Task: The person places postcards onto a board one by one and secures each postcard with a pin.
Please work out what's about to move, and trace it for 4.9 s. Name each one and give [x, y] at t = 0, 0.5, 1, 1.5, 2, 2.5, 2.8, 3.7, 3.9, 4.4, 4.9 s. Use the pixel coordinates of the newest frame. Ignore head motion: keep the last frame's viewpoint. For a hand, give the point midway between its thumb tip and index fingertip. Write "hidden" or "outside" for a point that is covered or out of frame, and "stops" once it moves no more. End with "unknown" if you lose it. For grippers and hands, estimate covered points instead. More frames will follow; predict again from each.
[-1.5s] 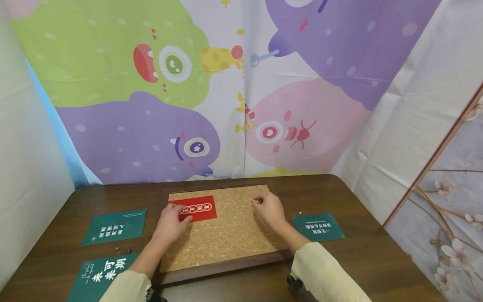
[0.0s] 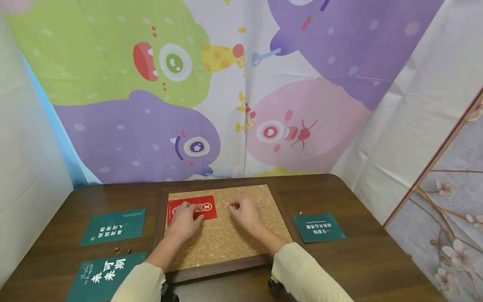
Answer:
small metal push pin: [229, 205] [225, 207] [223, 209] [220, 211] [218, 212] [216, 213] hidden hidden hidden hidden hidden
right hand: [227, 203] [223, 205] [221, 207] [218, 210] [217, 210] stops

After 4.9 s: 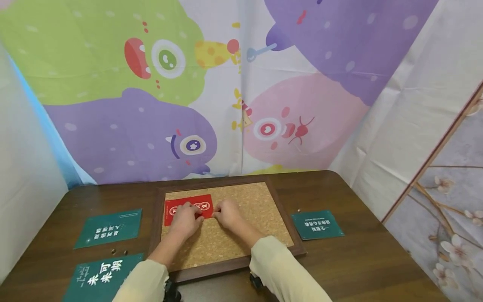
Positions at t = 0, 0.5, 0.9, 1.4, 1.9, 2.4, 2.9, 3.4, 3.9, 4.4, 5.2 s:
left hand: [203, 213] [203, 213] [203, 213] [202, 213] [198, 209] [187, 208] [175, 209] [166, 211] [160, 214] [159, 219] [160, 220]
right hand: [213, 212] [213, 211] [212, 212] [212, 212] [212, 211] [215, 207] [224, 203] [232, 200] [246, 198] [259, 199] [276, 199]

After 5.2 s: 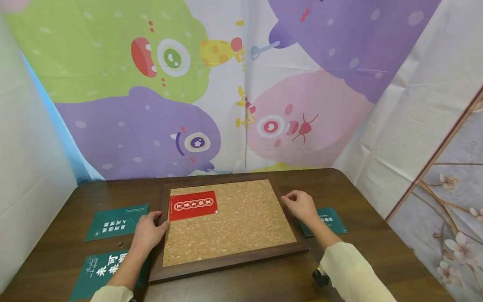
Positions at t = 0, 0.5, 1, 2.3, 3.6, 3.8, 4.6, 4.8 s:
right hand: [279, 196] [289, 196] [298, 197] [320, 203] [324, 211] [325, 211] [329, 206] [328, 204]

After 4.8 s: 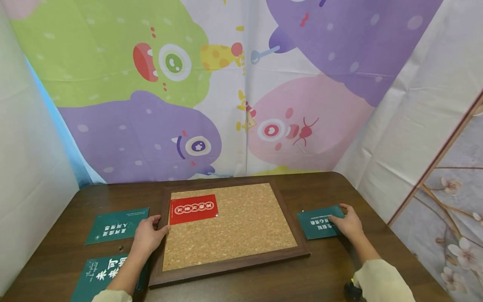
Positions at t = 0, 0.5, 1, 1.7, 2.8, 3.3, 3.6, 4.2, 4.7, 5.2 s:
green postcard with white text: [324, 222] [326, 220] [324, 213] [317, 209] [302, 203] [297, 202] [294, 202] [286, 200] [282, 200] [276, 199]
right hand: [329, 208] [332, 205] [331, 200] [324, 195] [310, 189] [305, 188] [302, 187] [295, 186] [289, 185] [284, 184]

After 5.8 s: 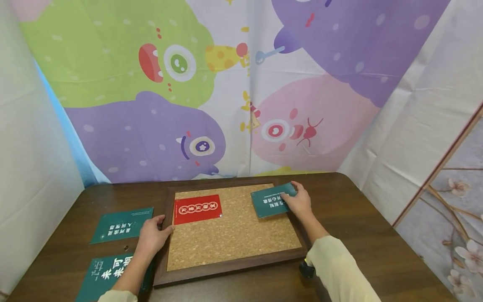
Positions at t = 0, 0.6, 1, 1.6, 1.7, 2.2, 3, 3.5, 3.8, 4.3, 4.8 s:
green postcard with white text: [275, 200] [270, 199] [267, 200] [264, 199] [264, 199] [262, 200] [255, 201] [252, 201] stops
right hand: [283, 185] [279, 185] [276, 185] [273, 185] [273, 185] [271, 186] [265, 187] [262, 188] [259, 190] stops

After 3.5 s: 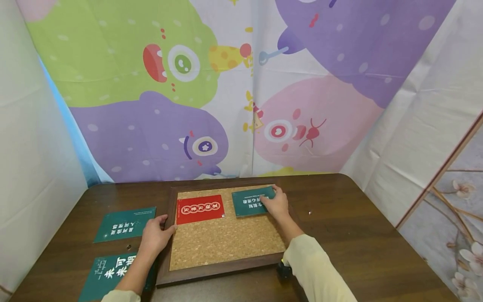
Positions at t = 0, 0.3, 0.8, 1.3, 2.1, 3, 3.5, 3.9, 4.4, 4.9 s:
right hand: [264, 189] [261, 190] [260, 192] [260, 193] [261, 193] [270, 192] [277, 191] [285, 193] [293, 196] [299, 200]

